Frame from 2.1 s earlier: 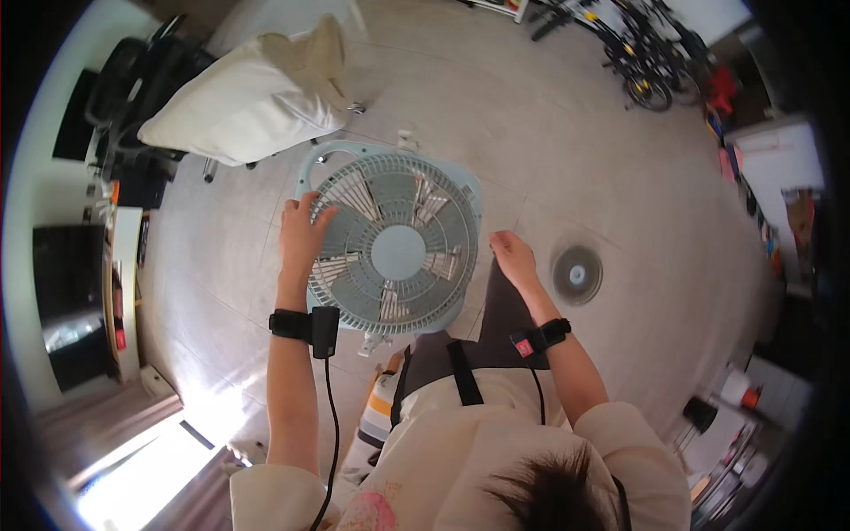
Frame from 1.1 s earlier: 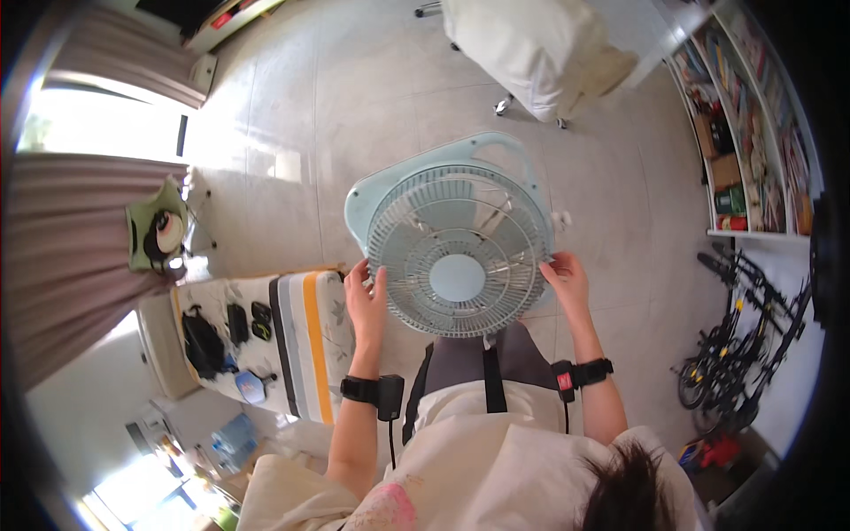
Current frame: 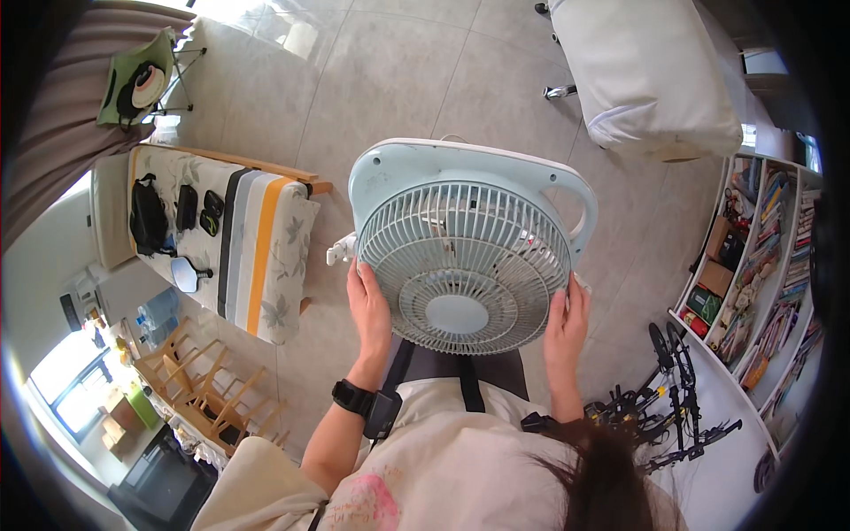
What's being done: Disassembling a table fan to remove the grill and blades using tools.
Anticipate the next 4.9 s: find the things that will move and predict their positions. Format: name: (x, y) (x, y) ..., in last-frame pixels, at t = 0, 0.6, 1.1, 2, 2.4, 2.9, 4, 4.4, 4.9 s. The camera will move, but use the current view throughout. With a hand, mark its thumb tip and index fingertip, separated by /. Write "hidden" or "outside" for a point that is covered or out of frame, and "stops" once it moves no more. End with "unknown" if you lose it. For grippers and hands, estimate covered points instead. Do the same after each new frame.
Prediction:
light blue electric fan: (467, 246) (466, 247) (469, 243) (466, 242) (409, 258) (437, 250) (439, 256) stops
left hand: (364, 267)/(359, 258) (369, 277)/(354, 267) (384, 276)/(365, 264) (377, 268)/(382, 263) (397, 290)/(377, 269) (384, 263)/(377, 260) (387, 255)/(380, 253) stops
right hand: (559, 294)/(571, 277) (565, 301)/(577, 281) (581, 290)/(587, 272) (615, 239)/(615, 230) (385, 278)/(376, 249) (387, 270)/(386, 256) (399, 264)/(392, 254) (405, 266)/(395, 261) (401, 255)/(391, 251)

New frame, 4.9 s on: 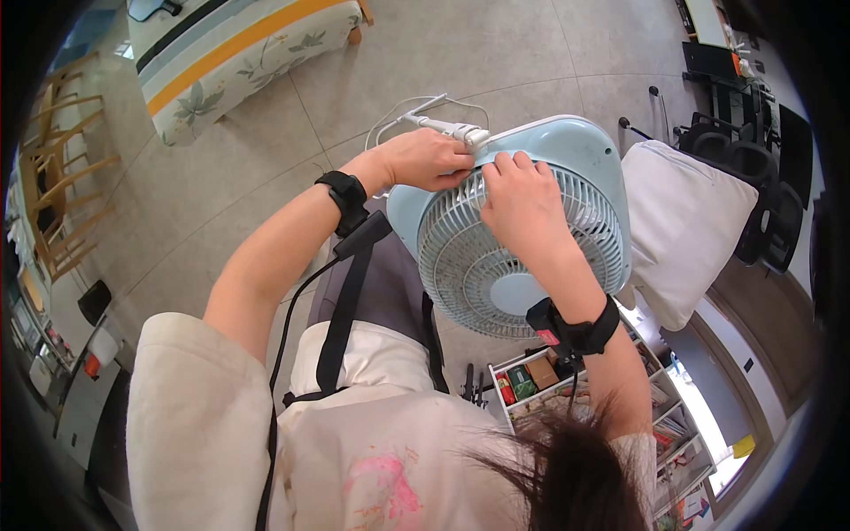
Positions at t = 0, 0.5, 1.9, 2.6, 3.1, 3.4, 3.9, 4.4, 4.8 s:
light blue electric fan: (522, 228) (520, 231) (525, 238) (523, 239) (532, 241) (532, 238) (535, 242) (530, 246) (529, 234)
left hand: (457, 176)/(457, 169) (456, 176)/(460, 170) (446, 191)/(439, 186) (445, 215)/(460, 196) (467, 201)/(473, 190) (461, 195)/(464, 188) (458, 199)/(464, 190) (470, 209)/(474, 196) (420, 172)/(433, 156)
right hand: (497, 196)/(496, 186) (490, 202)/(488, 186) (474, 223)/(476, 207) (482, 232)/(483, 216) (474, 229)/(474, 214) (470, 224)/(472, 210) (468, 232)/(471, 219) (474, 239)/(476, 222) (476, 218)/(479, 208)

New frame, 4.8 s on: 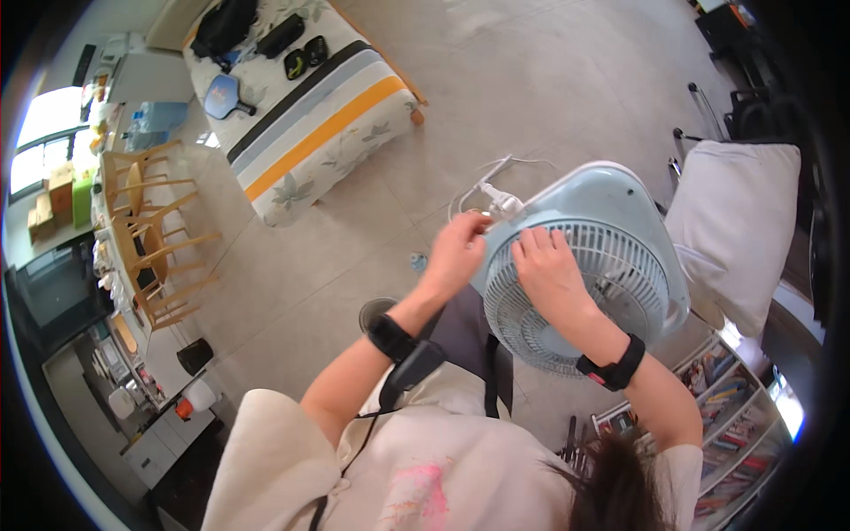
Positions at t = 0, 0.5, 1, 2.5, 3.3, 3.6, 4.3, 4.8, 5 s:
light blue electric fan: (584, 272) (569, 266) (563, 269) (563, 269) (568, 274) (562, 270) (570, 271) (576, 262) (580, 260)
screwdriver with clear purple handle: hidden hidden hidden (328, 118) (381, 233) (399, 218) (416, 238) (318, 332) (313, 333)
left hand: (478, 235)/(487, 220) (385, 226)/(406, 219) (335, 246)/(361, 239) (325, 105)/(326, 108) (362, 215)/(369, 217) (375, 196)/(382, 199) (387, 215)/(396, 218) (285, 330)/(293, 326) (278, 335)/(286, 331)
right hand: (527, 266)/(528, 257) (517, 264)/(513, 236) (495, 282)/(450, 279) (396, 225)/(400, 213) (533, 264)/(538, 247) (537, 246)/(548, 236) (520, 275)/(531, 245) (525, 217)/(542, 202) (531, 221)/(546, 198)

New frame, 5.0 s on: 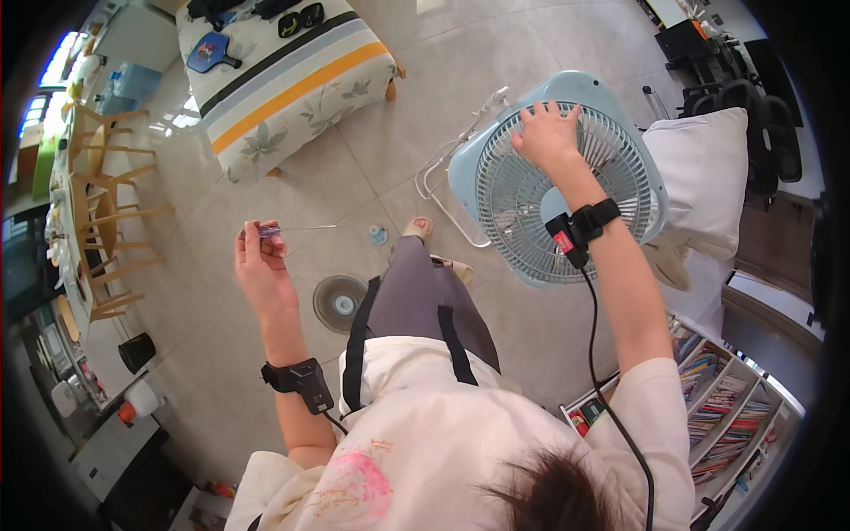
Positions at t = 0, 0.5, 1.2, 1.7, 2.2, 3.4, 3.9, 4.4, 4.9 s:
light blue electric fan: (560, 182) (561, 184) (558, 186) (561, 180) (551, 164) (555, 168) stops
screwdriver with clear purple handle: (287, 228) (310, 179) (352, 170) (420, 151) (448, 117) (466, 114) (477, 128) (505, 142) (484, 116)
left hand: (245, 225)/(254, 224) (272, 165)/(283, 164) (312, 148)/(320, 152) (378, 132)/(387, 142) (426, 99)/(429, 108) (445, 99)/(446, 106) (458, 119)/(457, 121) (501, 148)/(497, 138) (470, 95)/(470, 103)
right hand: (518, 132)/(529, 115) (522, 141)/(531, 122) (507, 149)/(516, 128) (515, 158)/(517, 129) (521, 158)/(529, 135) (534, 180)/(532, 152) (544, 180)/(546, 157) (547, 179)/(548, 158) (550, 171)/(550, 151)

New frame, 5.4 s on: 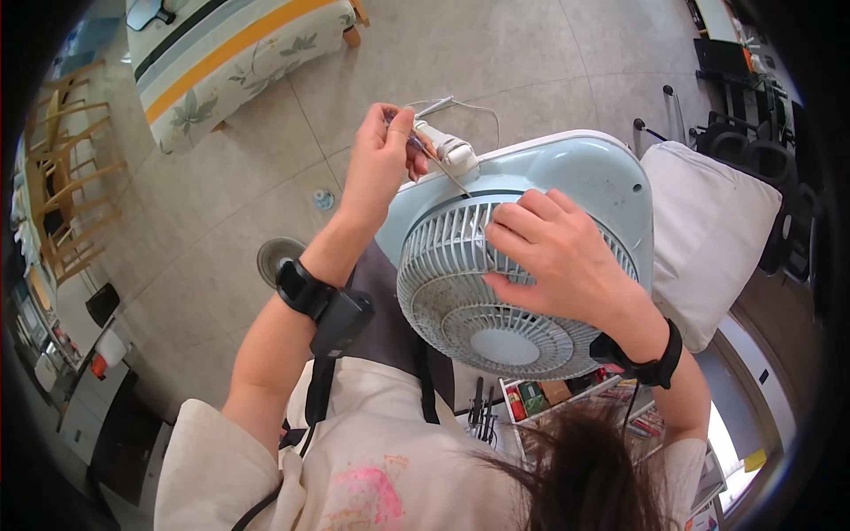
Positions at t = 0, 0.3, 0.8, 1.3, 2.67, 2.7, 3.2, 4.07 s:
screwdriver with clear purple handle: (426, 154) (442, 166) (427, 162) (431, 160) (411, 156) (410, 154) (420, 141) (432, 144)
left hand: (407, 110)/(414, 126) (442, 142)/(436, 144) (403, 115)/(413, 132) (410, 115)/(421, 132) (383, 120)/(395, 134) (384, 116)/(396, 131) (394, 98)/(404, 115) (411, 103)/(414, 116)
right hand: (500, 273)/(508, 248) (497, 272)/(505, 249) (498, 279)/(499, 249) (490, 220)/(491, 211) (435, 202)/(450, 189) (433, 203)/(448, 190) (535, 297)/(537, 267) (482, 165)/(482, 164)

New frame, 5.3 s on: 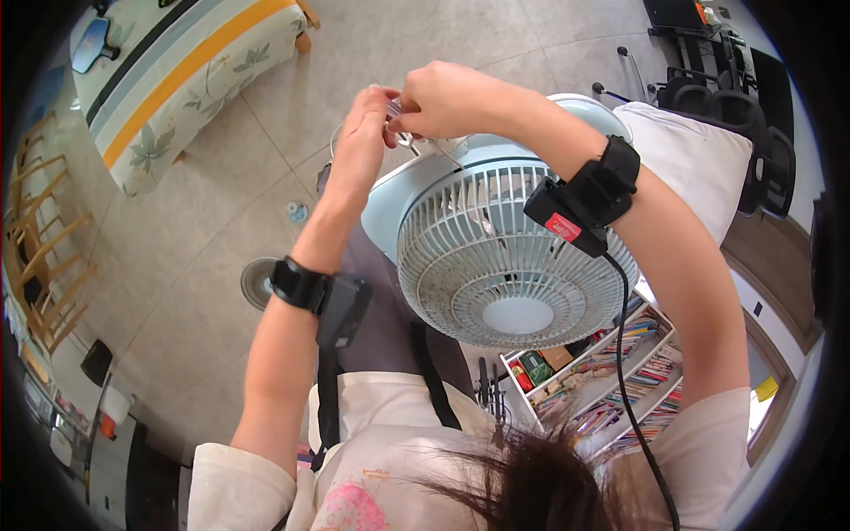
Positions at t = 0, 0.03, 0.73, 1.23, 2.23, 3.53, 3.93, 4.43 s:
light blue electric fan: (511, 228) (511, 228) (517, 230) (516, 237) (526, 232) (529, 227) (527, 227) (519, 229)
screwdriver with clear purple handle: (420, 130) (418, 130) (427, 132) (417, 135) (669, 129) (644, 206) (629, 172) (611, 137)
left hand: (372, 91)/(397, 108) (364, 95)/(389, 108) (450, 189)/(454, 173) (444, 195)/(448, 184) (460, 211)/(452, 193) (497, 239)/(457, 192) (503, 235)/(462, 189) (493, 235)/(460, 181)
right hand: (396, 128)/(425, 125) (394, 128)/(423, 124) (402, 128)/(431, 136) (409, 138)/(408, 126) (712, 129)/(688, 104) (643, 209)/(645, 192) (629, 218)/(616, 193) (628, 136)/(619, 131)

